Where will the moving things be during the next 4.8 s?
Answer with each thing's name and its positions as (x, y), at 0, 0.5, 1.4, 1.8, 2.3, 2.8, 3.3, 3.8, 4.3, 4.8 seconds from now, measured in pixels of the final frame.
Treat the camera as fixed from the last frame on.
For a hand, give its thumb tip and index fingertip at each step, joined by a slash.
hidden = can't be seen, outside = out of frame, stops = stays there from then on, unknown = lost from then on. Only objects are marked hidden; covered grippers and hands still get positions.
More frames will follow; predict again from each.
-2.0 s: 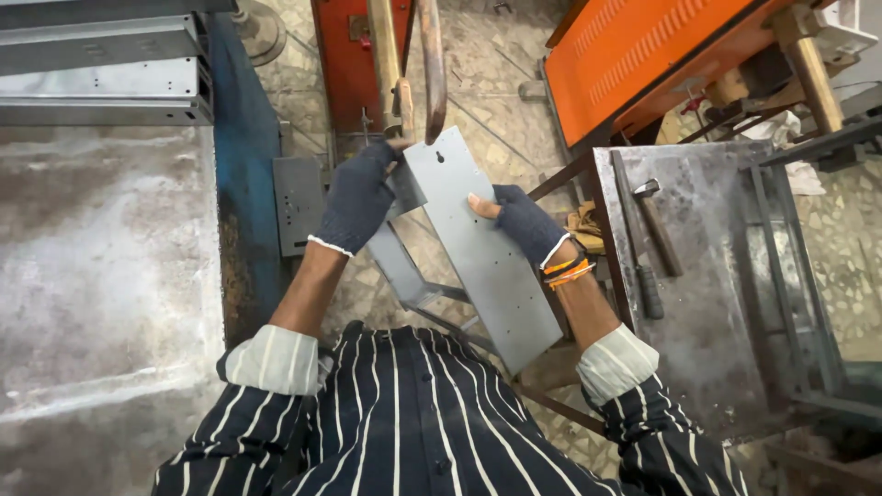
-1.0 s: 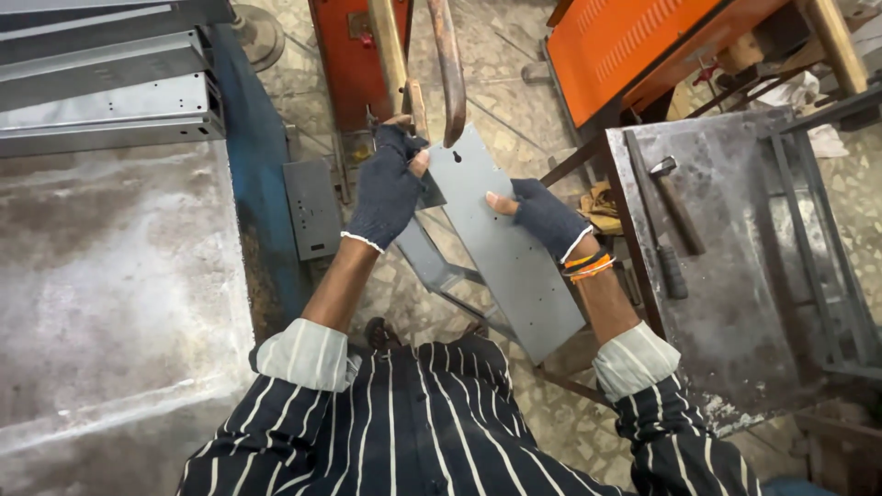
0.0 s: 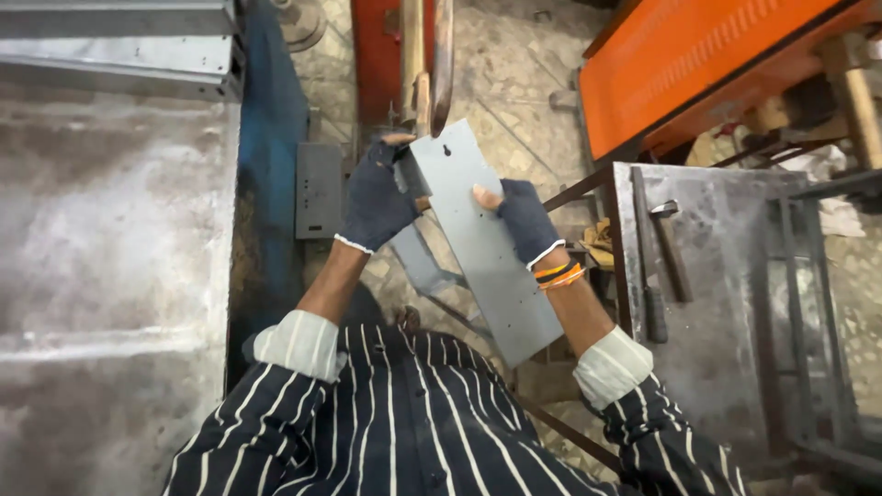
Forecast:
gray sheet-metal frame: (480, 248) (484, 245) (487, 243) (491, 243) (491, 243) (491, 247) (483, 244) (482, 242) (489, 240) (498, 229)
left hand: (433, 201)/(407, 143) (443, 195)/(405, 140) (441, 200)/(408, 143) (436, 198)/(411, 142) (446, 201)/(411, 144) (438, 195)/(413, 148) (427, 175)/(413, 135) (419, 166)/(407, 138) (434, 194)/(409, 141) (445, 199)/(411, 144)
right hand: (473, 194)/(472, 201) (478, 186)/(473, 194) (479, 186)/(474, 195) (483, 189)/(483, 198) (483, 188)/(484, 199) (483, 194)/(483, 200) (477, 184)/(483, 199) (476, 184)/(474, 195) (480, 184)/(482, 192) (483, 178)/(505, 190)

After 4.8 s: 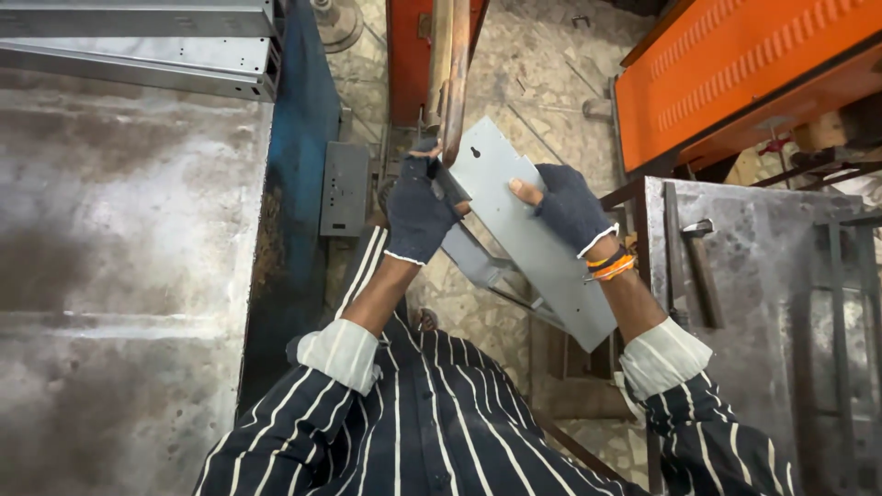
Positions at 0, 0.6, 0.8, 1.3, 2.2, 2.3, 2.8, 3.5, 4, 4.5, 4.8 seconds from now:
gray sheet-metal frame: (524, 238) (526, 235) (525, 236) (514, 264) (480, 270) (487, 277) (530, 345) (534, 337) (491, 352) (410, 309) (453, 304)
small flat metal strip: hidden hidden hidden hidden hidden hidden (443, 223) (392, 226) (507, 265) (574, 313) (326, 198)
left hand: (472, 204)/(439, 148) (472, 205)/(435, 156) (472, 210)/(435, 159) (467, 212)/(441, 161) (456, 223)/(449, 161) (458, 233)/(445, 172) (437, 278)/(448, 248) (401, 251)/(405, 254) (495, 283)/(484, 284) (544, 352)/(545, 332) (316, 251)/(320, 248)
right hand: (512, 185)/(534, 198) (511, 184)/(540, 198) (511, 188)/(531, 194) (507, 206)/(513, 212) (457, 265)/(529, 181) (464, 269)/(538, 195) (475, 328)/(532, 257) (604, 429)/(721, 336) (689, 361)/(751, 335) (497, 350)/(500, 340) (522, 358)/(540, 365)

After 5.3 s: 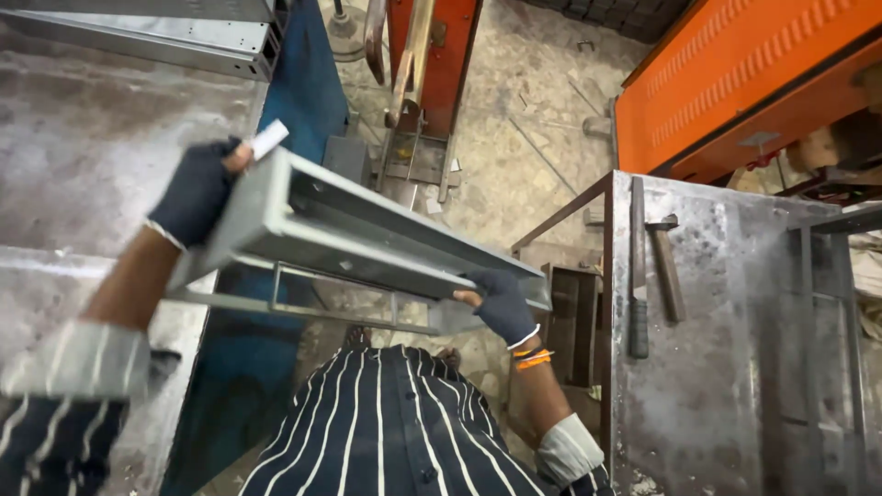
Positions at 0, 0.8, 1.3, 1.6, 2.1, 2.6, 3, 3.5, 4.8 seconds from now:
gray sheet-metal frame: (365, 248) (285, 242) (317, 162) (318, 152) (309, 138) (306, 161) (311, 149) stops
small flat metal strip: (267, 139) (289, 151) (316, 77) (311, 53) (309, 57) (325, 130) (410, 87) hidden hidden
left hand: (248, 148)/(250, 171) (275, 157)/(280, 189) (301, 80)/(301, 105) (297, 60)/(298, 84) (300, 71)/(311, 92) (314, 145)/(320, 109) (332, 102)/(332, 60) (335, 107)/(334, 66) (333, 101)/(337, 69)
right hand: (454, 294)/(464, 280) (376, 216)/(395, 173) (364, 138)/(412, 71) (372, 127)/(408, 70) (360, 123)/(403, 60) (337, 129)/(341, 116) (426, 97)/(426, 84) (409, 74)/(406, 64) (368, 103)/(400, 65)

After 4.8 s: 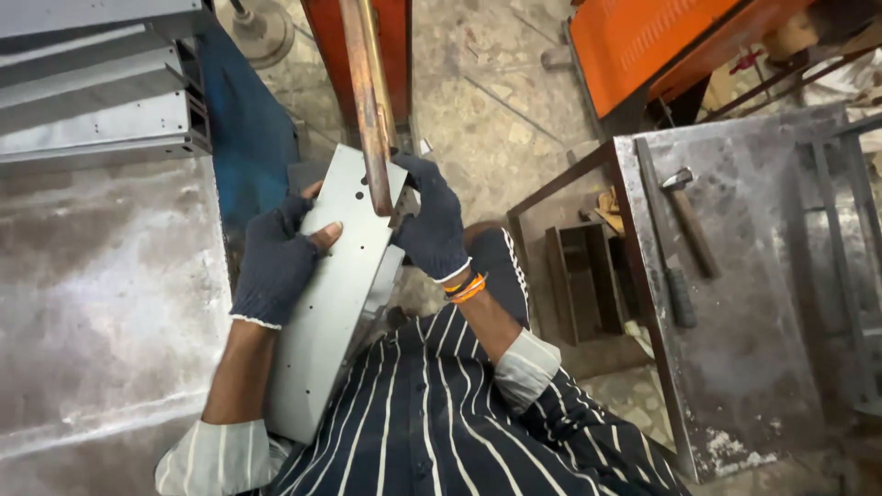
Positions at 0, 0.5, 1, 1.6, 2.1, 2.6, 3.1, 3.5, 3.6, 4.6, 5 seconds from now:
gray sheet-metal frame: (335, 292) (333, 293) (334, 292) (336, 305) (331, 322) (323, 320) (335, 308) (281, 285) (267, 288) (280, 328) (370, 414)
left hand: (338, 227)/(326, 186) (337, 237)/(326, 195) (336, 247)/(322, 206) (338, 249)/(322, 209) (340, 252)/(325, 215) (338, 248)/(328, 207) (347, 234)/(334, 191) (327, 201)/(287, 165) (326, 196)/(283, 157) (314, 219)/(304, 217) (371, 282)/(361, 293)
right hand: (373, 211)/(398, 163) (368, 227)/(397, 169) (393, 243)/(394, 178) (408, 203)/(396, 185) (388, 248)/(403, 189) (397, 242)/(405, 190) (387, 237)/(414, 181) (381, 257)/(408, 193) (376, 267)/(402, 203) (415, 250)/(416, 224) (487, 295)/(487, 291)

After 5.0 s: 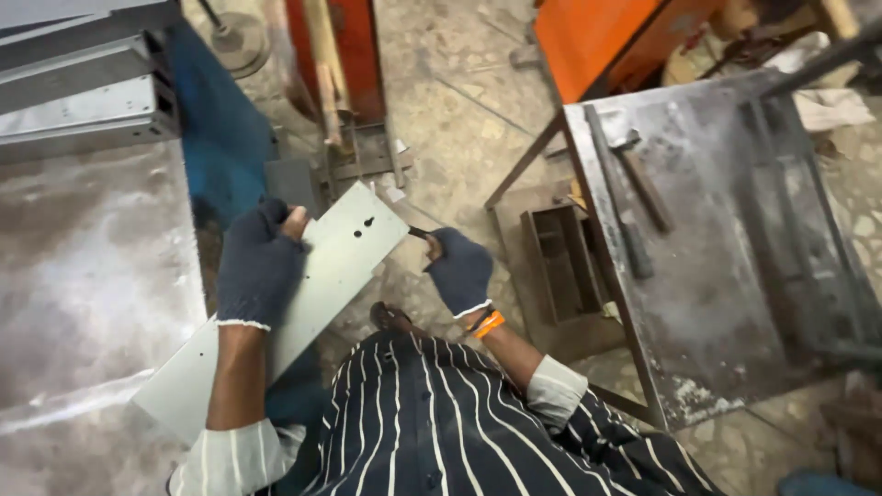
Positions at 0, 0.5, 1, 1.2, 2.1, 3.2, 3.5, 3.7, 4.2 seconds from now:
gray sheet-metal frame: (283, 306) (466, 424) (546, 398) (559, 330) outside outside stops
small flat metal strip: (420, 234) (522, 321) (595, 321) (586, 250) (589, 186) (598, 192) (476, 222) (405, 254) (229, 181)
flat file with black handle: (616, 190) (616, 190) (616, 190) (616, 190) (616, 190) (614, 191) (613, 199) (588, 177) (340, 185)
left hand: (302, 212)/(297, 229) (508, 330)/(500, 312) (606, 341)/(563, 345) (598, 268)/(555, 272) (597, 196)/(601, 202) (610, 191)/(609, 199) (488, 218)/(489, 220) (412, 244)/(418, 246) (220, 148)/(244, 142)
right hand: (428, 240)/(429, 237) (536, 327)/(542, 325) (575, 419)/(601, 391) (573, 388)/(595, 382) (833, 213)/(875, 213) (646, 234)/(666, 221) (623, 257)/(638, 239) (589, 236)/(593, 215) (459, 216)/(441, 182)

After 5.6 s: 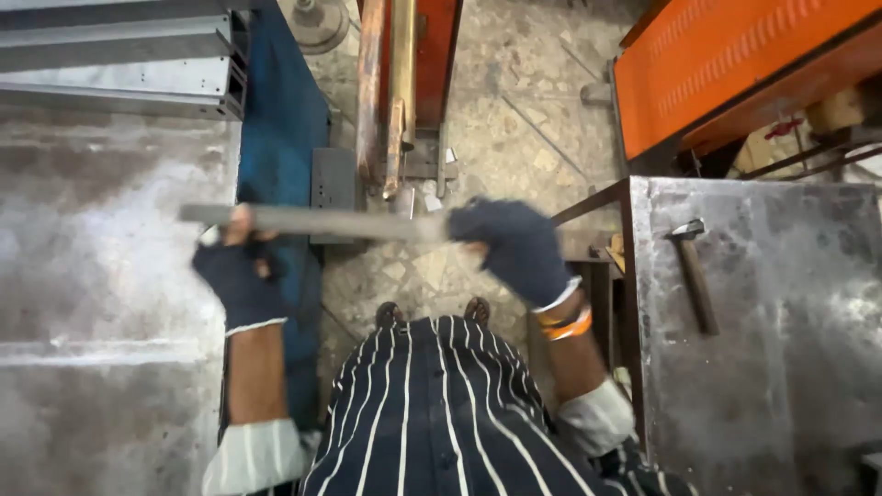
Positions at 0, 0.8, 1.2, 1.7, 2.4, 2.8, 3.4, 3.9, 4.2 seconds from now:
small flat metal strip: (209, 236) (304, 212) (189, 192) (184, 182) (263, 177) (239, 182) (466, 234) (465, 213) (465, 226)
flat file with black handle: (345, 223) (427, 196) (315, 174) (325, 168) (404, 169) (360, 188) (598, 267) (680, 259) (666, 245)
left hand: (243, 210)/(240, 218) (327, 191)/(329, 197) (212, 163)/(212, 177) (221, 159)/(226, 173) (290, 151)/(289, 162) (269, 162)/(273, 177) (485, 240)/(488, 247) (484, 213)/(486, 222) (482, 228)/(481, 238)
right hand: (455, 242)/(450, 223) (529, 217)/(526, 187) (442, 178)/(429, 166) (451, 184)/(458, 162) (520, 187)/(541, 156) (497, 220)/(522, 205) (619, 340)/(628, 317) (688, 313)/(695, 302) (671, 299)/(681, 290)

